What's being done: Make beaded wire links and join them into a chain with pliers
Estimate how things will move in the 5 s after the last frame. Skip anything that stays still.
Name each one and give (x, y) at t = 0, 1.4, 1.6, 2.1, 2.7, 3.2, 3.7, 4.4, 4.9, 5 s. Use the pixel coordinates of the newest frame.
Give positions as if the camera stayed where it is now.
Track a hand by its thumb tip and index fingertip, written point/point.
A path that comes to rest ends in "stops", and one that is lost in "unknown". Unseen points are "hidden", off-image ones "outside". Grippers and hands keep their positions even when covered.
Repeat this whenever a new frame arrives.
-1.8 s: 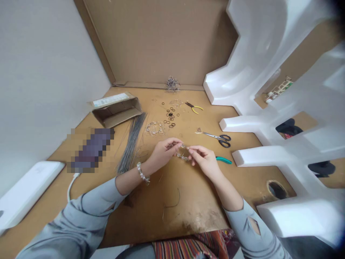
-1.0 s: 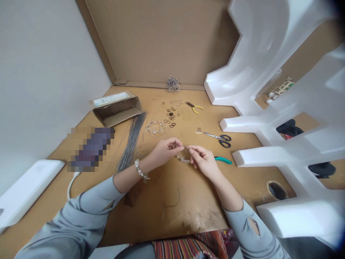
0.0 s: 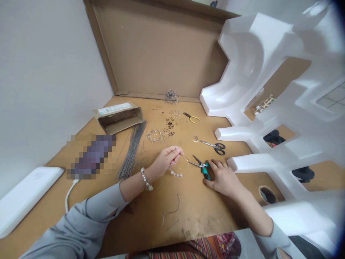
beaded wire chain: (177, 171) (174, 173) (175, 173) (174, 174) (173, 173) (176, 173) (175, 173) (179, 176) (183, 174) (184, 175)
teal-handled needle-nose pliers: (203, 167) (212, 159) (211, 165) (203, 171) (202, 171) (205, 171) (204, 172) (211, 174) (214, 176) (215, 176)
left hand: (182, 149)/(182, 156) (182, 150)/(181, 160) (181, 149)/(180, 159) (181, 151)/(181, 160) (180, 151)/(180, 159) (179, 149)/(179, 157) (180, 150)/(180, 159) (184, 153)/(189, 158) (185, 155)/(191, 156) (185, 157)/(192, 155)
right hand: (207, 178)/(208, 160) (222, 169)/(217, 161) (212, 174)/(214, 172) (204, 179)/(207, 175) (204, 177)/(208, 177) (208, 179)/(210, 180) (208, 180)/(208, 180) (218, 184)/(217, 185) (218, 184)/(220, 186) (218, 185)/(221, 187)

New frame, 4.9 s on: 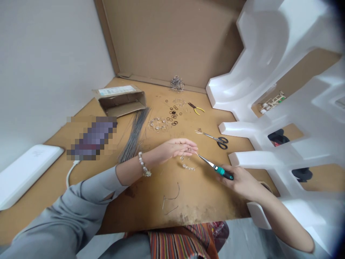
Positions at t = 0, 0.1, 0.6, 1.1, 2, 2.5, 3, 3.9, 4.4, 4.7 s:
beaded wire chain: (187, 165) (188, 166) (188, 172) (186, 168) (189, 164) (194, 170) (194, 154) (185, 158) stops
teal-handled needle-nose pliers: (218, 169) (219, 169) (220, 165) (204, 163) stops
left hand: (190, 146)/(196, 147) (191, 147)/(198, 147) (191, 155)/(197, 153) (188, 152)/(194, 149) (193, 151)/(196, 149) (196, 158)/(198, 155) (190, 148)/(190, 152) (190, 147)/(190, 146) (192, 148)/(190, 152) (192, 147)/(191, 150)
right hand: (220, 177)/(221, 179) (220, 177)/(222, 180) (216, 172)/(218, 173) (204, 166)/(209, 158) (196, 167)/(192, 164) (209, 153)/(207, 156) (208, 141)/(206, 141) (196, 150)/(195, 153) (199, 146)/(199, 150) (198, 148)/(197, 151)

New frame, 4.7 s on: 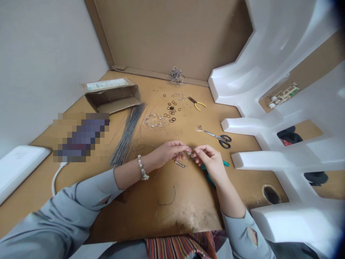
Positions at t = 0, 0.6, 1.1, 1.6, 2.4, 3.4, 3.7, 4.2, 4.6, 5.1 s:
beaded wire chain: (183, 159) (184, 159) (187, 160) (188, 158) (186, 168) (185, 168) (185, 169) (171, 170) (173, 166) (176, 169)
teal-handled needle-nose pliers: (204, 168) (204, 168) (204, 168) (204, 168) (204, 168) (204, 168) (204, 163) (219, 162) (210, 166) (207, 165)
left hand: (189, 148)/(188, 151) (187, 146)/(186, 150) (189, 149)/(190, 152) (187, 151)/(192, 149) (190, 153)/(189, 154) (187, 152)/(187, 154) (185, 147)/(184, 150) (183, 152)/(182, 153) (184, 152)/(182, 155) (185, 154)/(184, 158)
right hand: (196, 150)/(195, 152) (195, 153)/(194, 156) (197, 152)/(196, 155) (195, 153)/(195, 156) (190, 157)/(191, 157) (200, 158)/(198, 157) (207, 177)/(209, 156) (221, 173)/(218, 165) (217, 175)/(215, 164) (217, 169)/(214, 160)

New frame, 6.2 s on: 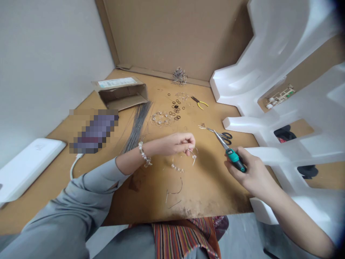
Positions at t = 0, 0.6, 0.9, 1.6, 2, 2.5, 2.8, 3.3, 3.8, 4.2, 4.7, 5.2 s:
beaded wire chain: (181, 164) (188, 163) (194, 156) (197, 165) (198, 166) (198, 167) (196, 164) (195, 166) (195, 169) (195, 169) (198, 167) (199, 167)
teal-handled needle-nose pliers: (230, 152) (215, 146) (223, 147) (217, 151) (219, 151) (220, 150) (226, 159) (225, 174) (225, 170) (223, 169) (227, 169) (226, 168)
left hand: (193, 146)/(192, 149) (199, 147)/(200, 154) (197, 143)/(194, 158) (197, 154)/(201, 155) (198, 155)/(200, 159) (200, 156)/(200, 161) (199, 154)/(199, 157) (195, 163)/(196, 162) (196, 162)/(199, 160) (198, 162)/(199, 161) (202, 156)/(199, 158) (202, 156)/(200, 159)
right hand: (227, 164)/(229, 161) (203, 152)/(205, 151) (209, 153)/(212, 151) (205, 156)/(207, 154) (204, 157)/(207, 155) (206, 156)/(207, 153) (222, 166)/(222, 165) (231, 178)/(228, 170) (230, 173)/(229, 167) (230, 172)/(228, 166) (232, 172)/(231, 167) (231, 172)/(231, 166)

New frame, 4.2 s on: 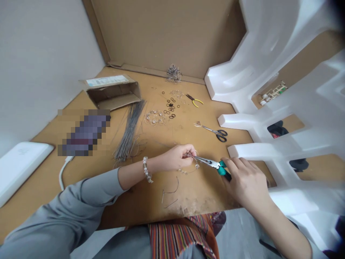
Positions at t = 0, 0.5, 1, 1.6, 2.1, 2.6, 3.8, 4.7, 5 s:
teal-handled needle-nose pliers: (218, 166) (222, 166) (221, 165) (219, 165) (220, 165) (220, 166) (219, 164) (214, 160) (213, 160)
left hand: (193, 161)/(194, 159) (196, 154)/(194, 157) (197, 155)/(195, 157) (195, 153)/(194, 156) (197, 153)/(195, 156) (194, 152)/(193, 153) (195, 149)/(191, 152) stops

